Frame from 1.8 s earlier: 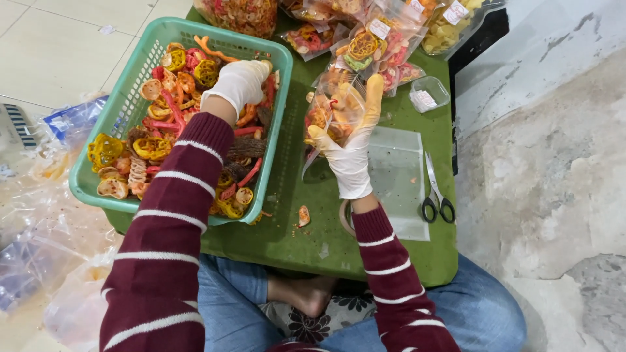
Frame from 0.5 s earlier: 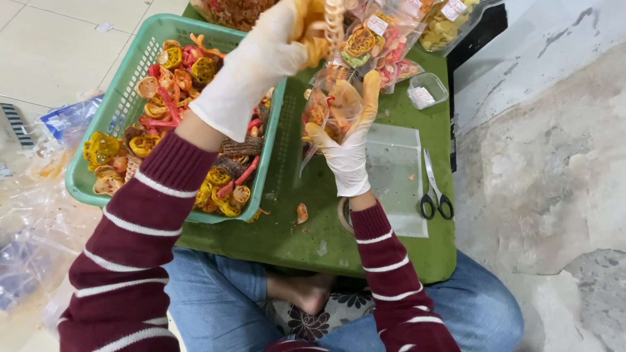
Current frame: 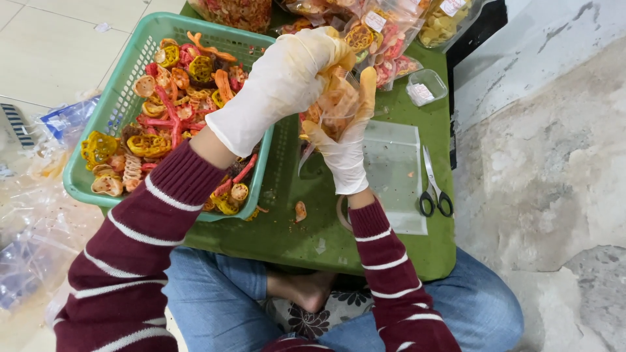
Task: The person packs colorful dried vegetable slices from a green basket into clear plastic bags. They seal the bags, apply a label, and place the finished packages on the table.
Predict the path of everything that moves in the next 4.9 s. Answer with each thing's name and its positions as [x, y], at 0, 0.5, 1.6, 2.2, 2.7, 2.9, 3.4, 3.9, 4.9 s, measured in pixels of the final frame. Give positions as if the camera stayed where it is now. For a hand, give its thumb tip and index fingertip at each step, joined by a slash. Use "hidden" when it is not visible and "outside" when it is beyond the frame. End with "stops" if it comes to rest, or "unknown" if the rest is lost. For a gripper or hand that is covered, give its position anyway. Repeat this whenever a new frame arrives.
clear plastic zip bag of colorful dried slices: [331, 110] [335, 110] [325, 95] [319, 131] [350, 98] [364, 96] [347, 116] [348, 123] [340, 117]
pale spiral dried snack pieces: [337, 83] [344, 108] hidden hidden [351, 87] [362, 93] [351, 96] [353, 97] [337, 108]
left hand: [334, 70]/[341, 65] [320, 70]/[339, 41] [317, 80]/[323, 38] [309, 94]/[323, 73] [330, 134]/[304, 85] [341, 128]/[333, 103] [321, 128]/[327, 127] [317, 122]/[325, 122] [309, 126]/[312, 114]
right hand: [306, 121]/[371, 75] [314, 122]/[386, 79] [335, 121]/[394, 79] [359, 100]/[356, 96] [399, 76]/[397, 85] [422, 71]/[416, 82] [389, 92]/[384, 102] [393, 94]/[387, 102] [366, 88]/[343, 37]

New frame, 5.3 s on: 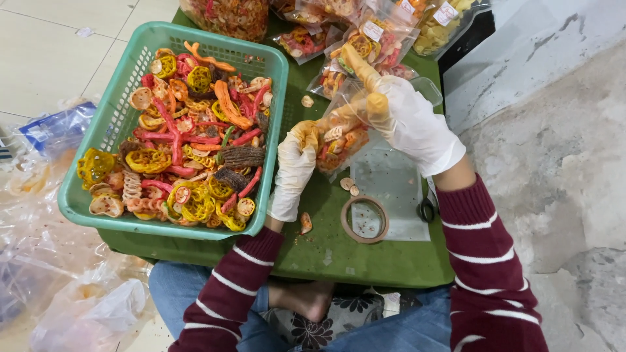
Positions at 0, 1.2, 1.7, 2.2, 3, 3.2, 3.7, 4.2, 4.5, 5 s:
clear plastic zip bag of colorful dried slices: [342, 132] [330, 138] [346, 112] [360, 100] [326, 112] [325, 119] [318, 151] [341, 112] [379, 74] [349, 69]
pale spiral dried snack pieces: [336, 129] hidden hidden hidden hidden hidden [316, 122] [348, 103] [387, 52] [350, 57]
left hand: [310, 137]/[315, 126] [333, 147]/[323, 116] [323, 142]/[291, 96] [307, 132]/[285, 96] [305, 134]/[285, 97] [302, 135]/[283, 97] [300, 136]/[284, 96] [309, 141]/[305, 101] [325, 139]/[328, 132] [319, 136]/[321, 115]
right hand: [375, 108]/[331, 84] [329, 129]/[326, 69] [377, 86]/[375, 93] [403, 67]/[388, 74] [347, 94]/[349, 108] [344, 100]/[348, 115] [338, 106]/[341, 120] [408, 79]/[383, 93] [449, 10]/[437, 17] [403, 35]/[400, 32]

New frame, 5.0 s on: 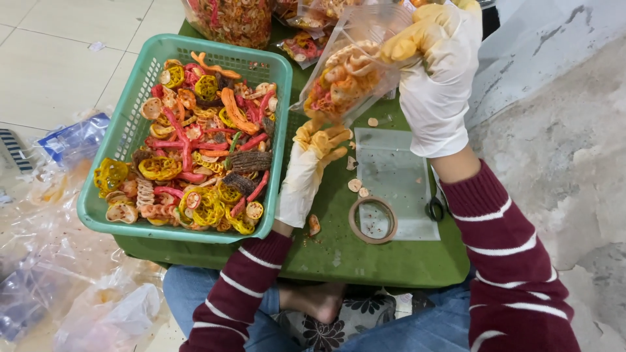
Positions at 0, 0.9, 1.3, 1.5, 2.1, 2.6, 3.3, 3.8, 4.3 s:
clear plastic zip bag of colorful dried slices: [352, 70] [350, 85] [356, 90] [359, 91] [356, 100] [360, 97] [363, 91] [357, 108] [348, 108]
pale spiral dried snack pieces: [353, 59] [353, 73] [366, 75] [371, 75] [366, 87] [373, 82] [378, 72] [368, 93] [353, 97]
left hand: [325, 137]/[327, 117] [311, 133]/[309, 120] [308, 136]/[310, 130] [318, 132]/[321, 120] [313, 139]/[310, 136] [313, 141]/[310, 142] [309, 132]/[314, 130] [310, 137]/[311, 136] [313, 144]/[287, 126]
right hand: [404, 35]/[402, 32] [394, 49]/[385, 65] [408, 46]/[393, 67] [415, 48]/[400, 66] [409, 72]/[395, 83] [422, 55]/[411, 81] [428, 56]/[422, 75] [410, 80]/[396, 96] [379, 91]/[373, 106]

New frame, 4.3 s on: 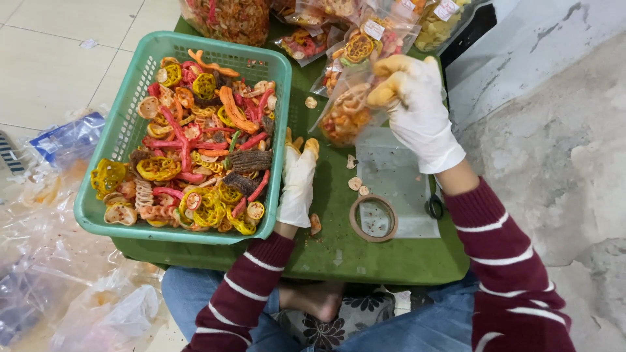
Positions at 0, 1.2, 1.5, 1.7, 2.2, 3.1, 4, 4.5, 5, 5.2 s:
clear plastic zip bag of colorful dried slices: [349, 108] [343, 141] [340, 141] [343, 139] [342, 141] [343, 142] [339, 182] stops
left hand: [313, 143]/[287, 125] [320, 147]/[321, 132] [322, 142]/[324, 127] [325, 138]/[332, 122] [323, 138]/[325, 125] [323, 136]/[329, 127] [342, 138]/[348, 131] [328, 129]/[336, 123] [324, 134]/[334, 122] [347, 148]/[345, 129]
right hand: [381, 91]/[375, 105] [405, 113]/[364, 72] [354, 141]/[328, 105] [368, 108]/[348, 63] [354, 111]/[345, 70] [353, 143]/[363, 83] [351, 138]/[351, 130] [349, 135]/[354, 114] [343, 140]/[348, 120] [350, 137]/[350, 130]

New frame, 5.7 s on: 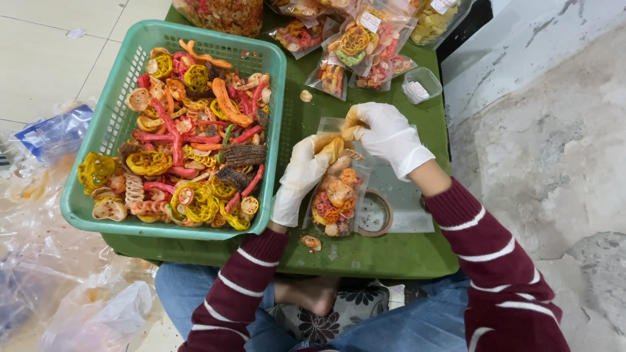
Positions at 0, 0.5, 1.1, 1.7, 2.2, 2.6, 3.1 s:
left hand: [345, 147]/[344, 141] [329, 133]/[330, 131] [326, 130]/[328, 129] [321, 127]/[323, 126] [328, 133]/[329, 133] [329, 136]/[329, 135] [326, 140]/[329, 135]
right hand: [348, 132]/[347, 130] [347, 132]/[349, 135] [348, 135]/[349, 135] [360, 136]/[359, 134] [347, 139]/[347, 137] [336, 138]/[338, 135] [338, 138]/[339, 136]

